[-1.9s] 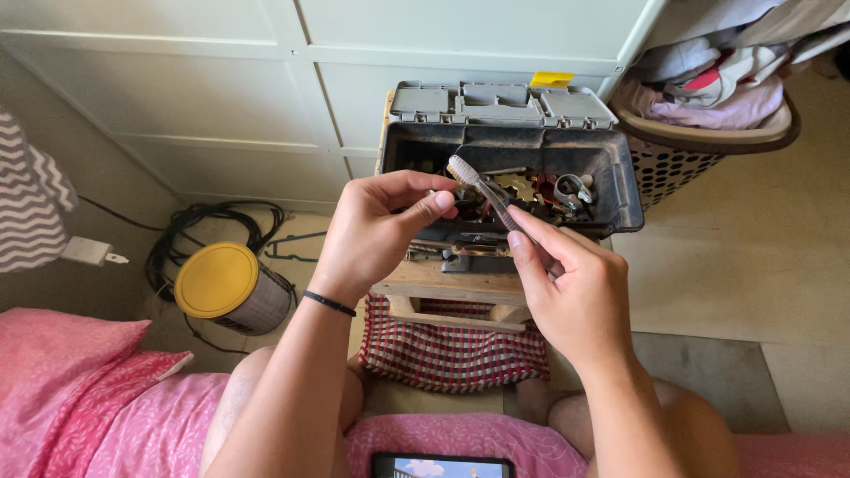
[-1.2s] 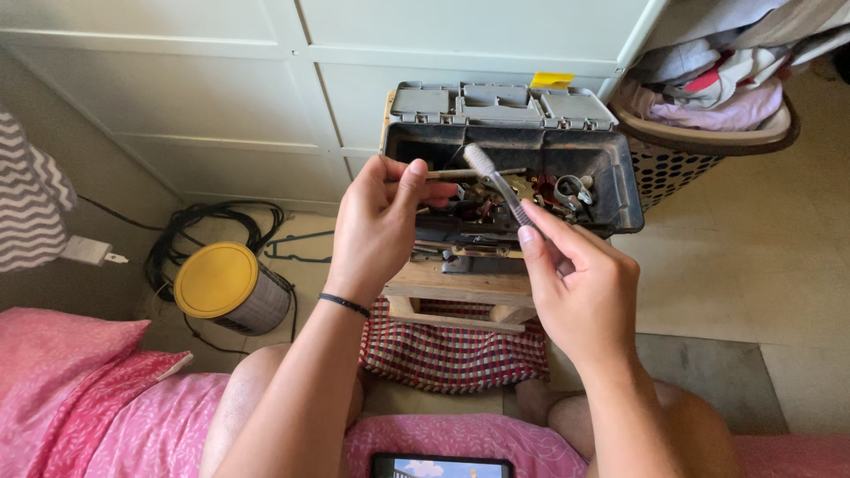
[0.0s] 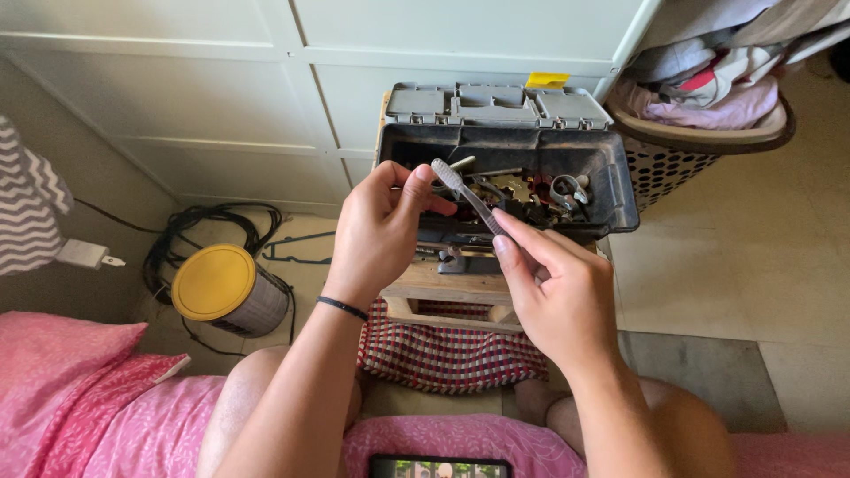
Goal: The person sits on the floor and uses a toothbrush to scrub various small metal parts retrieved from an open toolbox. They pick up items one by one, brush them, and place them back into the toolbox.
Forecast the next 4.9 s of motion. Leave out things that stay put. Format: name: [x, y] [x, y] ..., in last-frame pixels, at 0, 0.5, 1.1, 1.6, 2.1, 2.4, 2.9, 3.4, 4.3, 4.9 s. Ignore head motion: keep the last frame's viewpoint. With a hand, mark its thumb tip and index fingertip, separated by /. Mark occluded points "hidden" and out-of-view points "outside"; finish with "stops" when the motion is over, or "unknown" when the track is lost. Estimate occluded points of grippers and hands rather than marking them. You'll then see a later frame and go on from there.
toothbrush with translucent handle: [486, 214] [509, 200] [487, 211] [494, 210] [520, 201] [510, 205] [488, 212] [505, 207] [509, 202] [505, 208]
long brass-coloured bolt: [449, 169] [448, 169] [452, 174] [450, 178] [453, 178] [450, 182] [452, 181] [451, 184] [451, 179] [450, 189]
left hand: [429, 163]/[426, 191] [436, 176]/[424, 195] [445, 195]/[422, 196] [446, 199]/[424, 201] stops
right hand: [502, 242]/[502, 208] [520, 228]/[524, 199] [506, 244]/[506, 211] [512, 242]/[513, 212] [528, 227]/[532, 194] [523, 232]/[525, 203] [511, 248]/[510, 217] [522, 239]/[524, 212] [526, 234]/[530, 204] [524, 238]/[524, 210]

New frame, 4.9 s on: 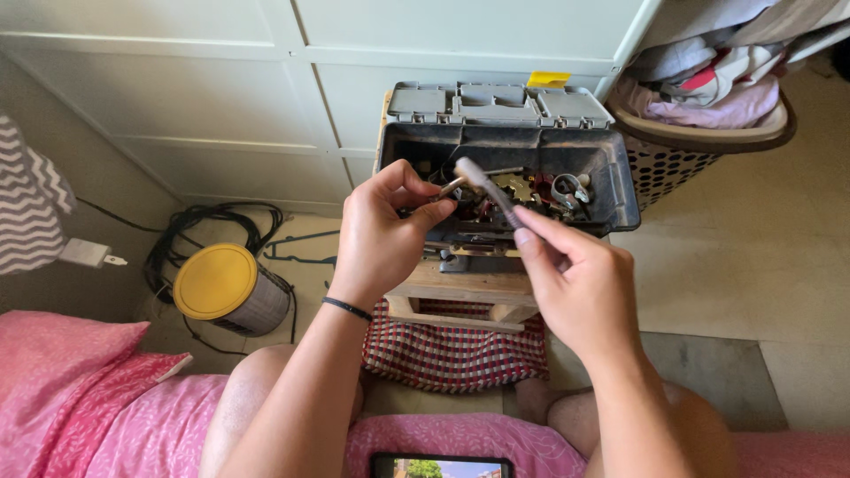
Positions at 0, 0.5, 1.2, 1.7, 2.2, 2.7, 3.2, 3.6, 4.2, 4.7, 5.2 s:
toothbrush with translucent handle: [505, 206] [525, 197] [515, 200] [516, 197] [490, 218] [500, 204] [491, 215] [494, 214] [523, 196] [488, 213] [511, 201]
long brass-coloured bolt: [450, 187] [456, 177] [454, 180] [452, 177] [456, 175] [449, 181] [447, 191] [464, 176] [460, 174] [463, 172] [458, 180]
left hand: [447, 203]/[426, 201] [445, 200]/[424, 198] [444, 198]/[422, 198] [446, 197]/[422, 197] [445, 196]/[423, 196] [446, 196]/[422, 196] [442, 191]/[433, 186] [441, 184]/[432, 179] [439, 188]/[423, 193] stops
right hand: [524, 235]/[524, 208] [535, 222]/[542, 191] [530, 227]/[534, 195] [533, 227]/[535, 195] [506, 248]/[504, 215] [518, 236]/[519, 206] [505, 244]/[507, 212] [508, 242]/[510, 210] [532, 224]/[539, 192] [507, 243]/[506, 212] [527, 231]/[528, 203]

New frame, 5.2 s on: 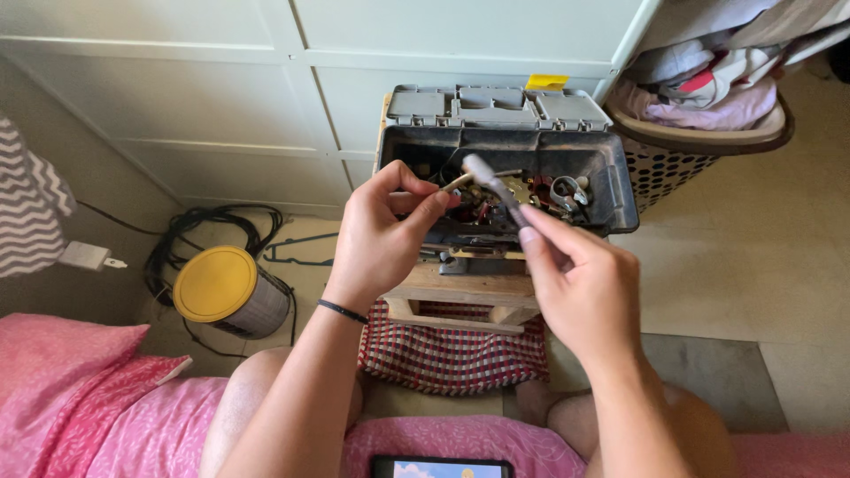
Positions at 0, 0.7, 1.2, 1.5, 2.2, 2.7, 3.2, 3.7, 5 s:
toothbrush with translucent handle: [510, 203] [496, 210] [526, 200] [495, 210] [490, 207] [473, 215] [508, 203] [479, 212] [504, 210]
left hand: [441, 195]/[426, 198] [443, 198]/[430, 200] [441, 199]/[428, 201] [442, 199]/[429, 201] [436, 199]/[425, 194] [421, 195]/[412, 193] [421, 200]/[408, 202] [420, 202]/[409, 203] [430, 187]/[424, 184]
right hand: [526, 233]/[527, 205] [516, 242]/[515, 212] [536, 222]/[541, 189] [515, 242]/[514, 212] [510, 242]/[509, 211] [492, 248]/[489, 214] [517, 230]/[522, 199] [496, 248]/[493, 218] [518, 238]/[517, 206]

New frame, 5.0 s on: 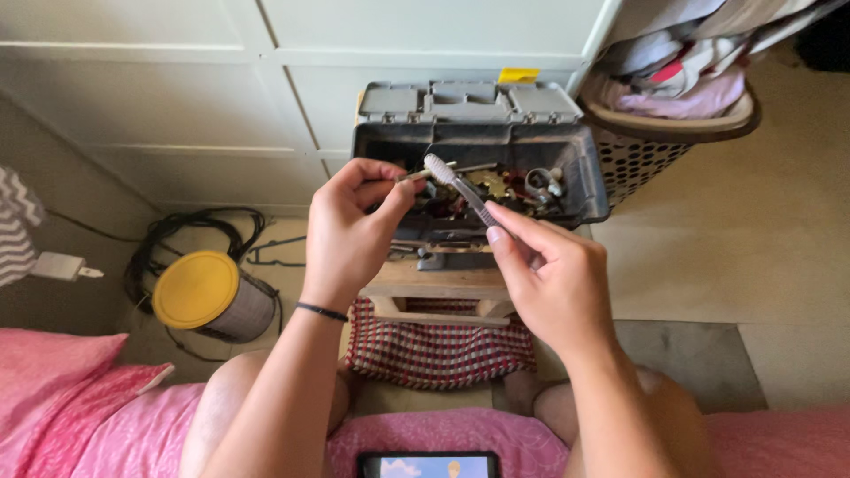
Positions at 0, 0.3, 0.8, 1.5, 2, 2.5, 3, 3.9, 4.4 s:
toothbrush with translucent handle: [478, 204] [471, 209] [469, 203] [470, 206] [477, 210] [476, 205] [472, 208] [504, 201] [508, 219]
long brass-coloured bolt: [422, 174] [396, 171] [410, 172] [430, 190] [423, 188] [436, 191] [429, 192] [357, 145] [350, 188]
left hand: [406, 185]/[400, 182] [413, 175]/[405, 170] [418, 182]/[404, 171] [432, 210]/[421, 199] [430, 197]/[419, 186] [438, 208]/[425, 192] [434, 202]/[418, 190] [358, 156]/[358, 145] [357, 193]/[346, 191]
right hand: [493, 232]/[491, 201] [488, 236]/[486, 205] [487, 232]/[485, 200] [488, 234]/[486, 203] [495, 236]/[491, 205] [495, 237]/[494, 203] [491, 239]/[487, 204] [520, 233]/[526, 200] [525, 252]/[530, 217]

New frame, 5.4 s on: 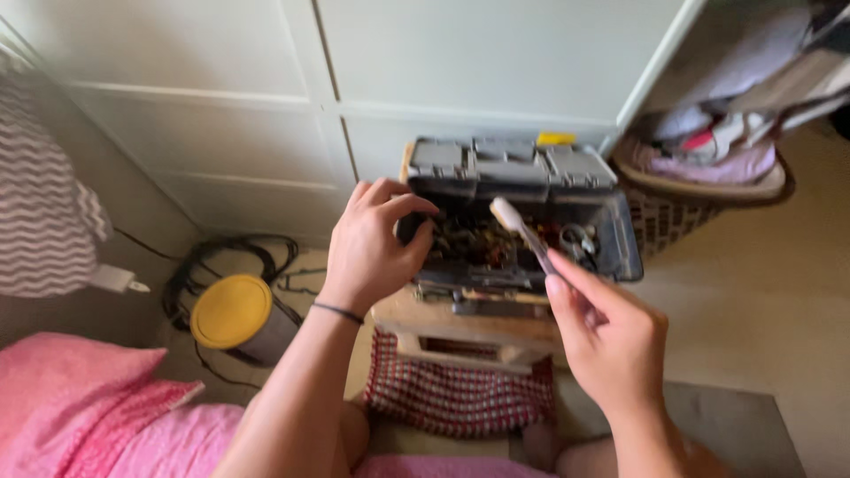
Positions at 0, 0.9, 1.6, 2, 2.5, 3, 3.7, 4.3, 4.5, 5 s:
toothbrush with translucent handle: [538, 248] [536, 248] [527, 246] [500, 251] [520, 245] [503, 255] [509, 262] [505, 258] [529, 247] [506, 255]
dark grey steel bolt: hidden hidden [442, 206] [461, 203] [452, 202] [440, 207] [468, 217] [471, 216] [471, 227] [471, 216]
left hand: [424, 228]/[428, 214] [421, 230]/[416, 218] [432, 212]/[423, 210] [449, 215]/[433, 224] [445, 210]/[436, 202] [443, 212]/[438, 182] [463, 254]/[461, 223] [457, 251]/[455, 215] stops
right hand: [554, 282]/[562, 249] [548, 276]/[555, 246] [541, 275]/[544, 243] [516, 282]/[518, 251] [533, 277]/[538, 248] [519, 287]/[518, 256] [528, 294]/[525, 258] [524, 292]/[522, 261] [543, 276]/[546, 244] [529, 286]/[526, 257]

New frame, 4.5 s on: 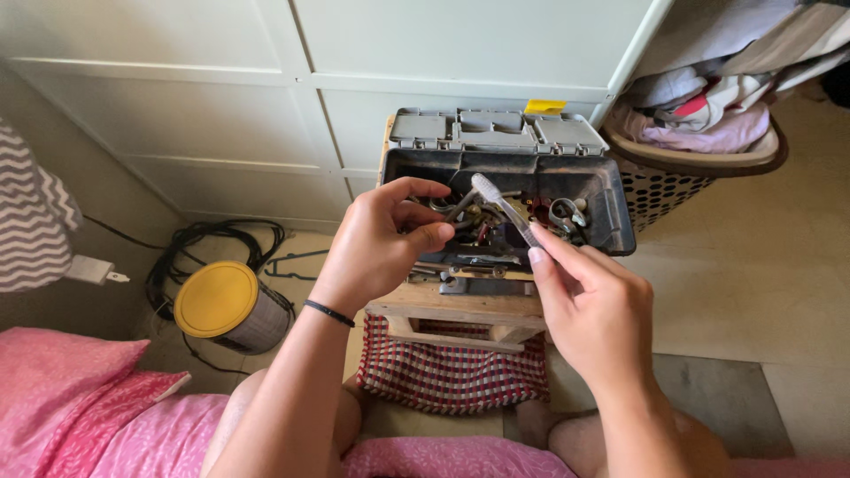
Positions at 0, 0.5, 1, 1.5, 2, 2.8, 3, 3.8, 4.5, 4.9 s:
toothbrush with translucent handle: [521, 223] [498, 233] [526, 220] [497, 236] [517, 224] [498, 231] [483, 247] [488, 229] [503, 225] [532, 219]
dark grey steel bolt: [461, 206] [461, 195] [461, 198] [464, 196] [452, 205] [454, 200] [460, 201] [474, 185] [449, 198] [455, 189]
left hand: [447, 232]/[444, 195] [447, 227]/[443, 191] [447, 228]/[441, 194] [450, 233]/[441, 193] [448, 232]/[437, 191] [448, 234]/[429, 187] [448, 234]/[431, 189] [420, 187]/[437, 187] [427, 189]/[432, 203] [419, 185]/[427, 199]
right hand: [535, 252]/[538, 220] [521, 264]/[518, 234] [539, 249]/[541, 216] [521, 268]/[516, 236] [532, 253]/[534, 221] [521, 264]/[517, 235] [505, 278]/[500, 248] [501, 262]/[504, 230] [521, 259]/[522, 228] [540, 248]/[546, 219]

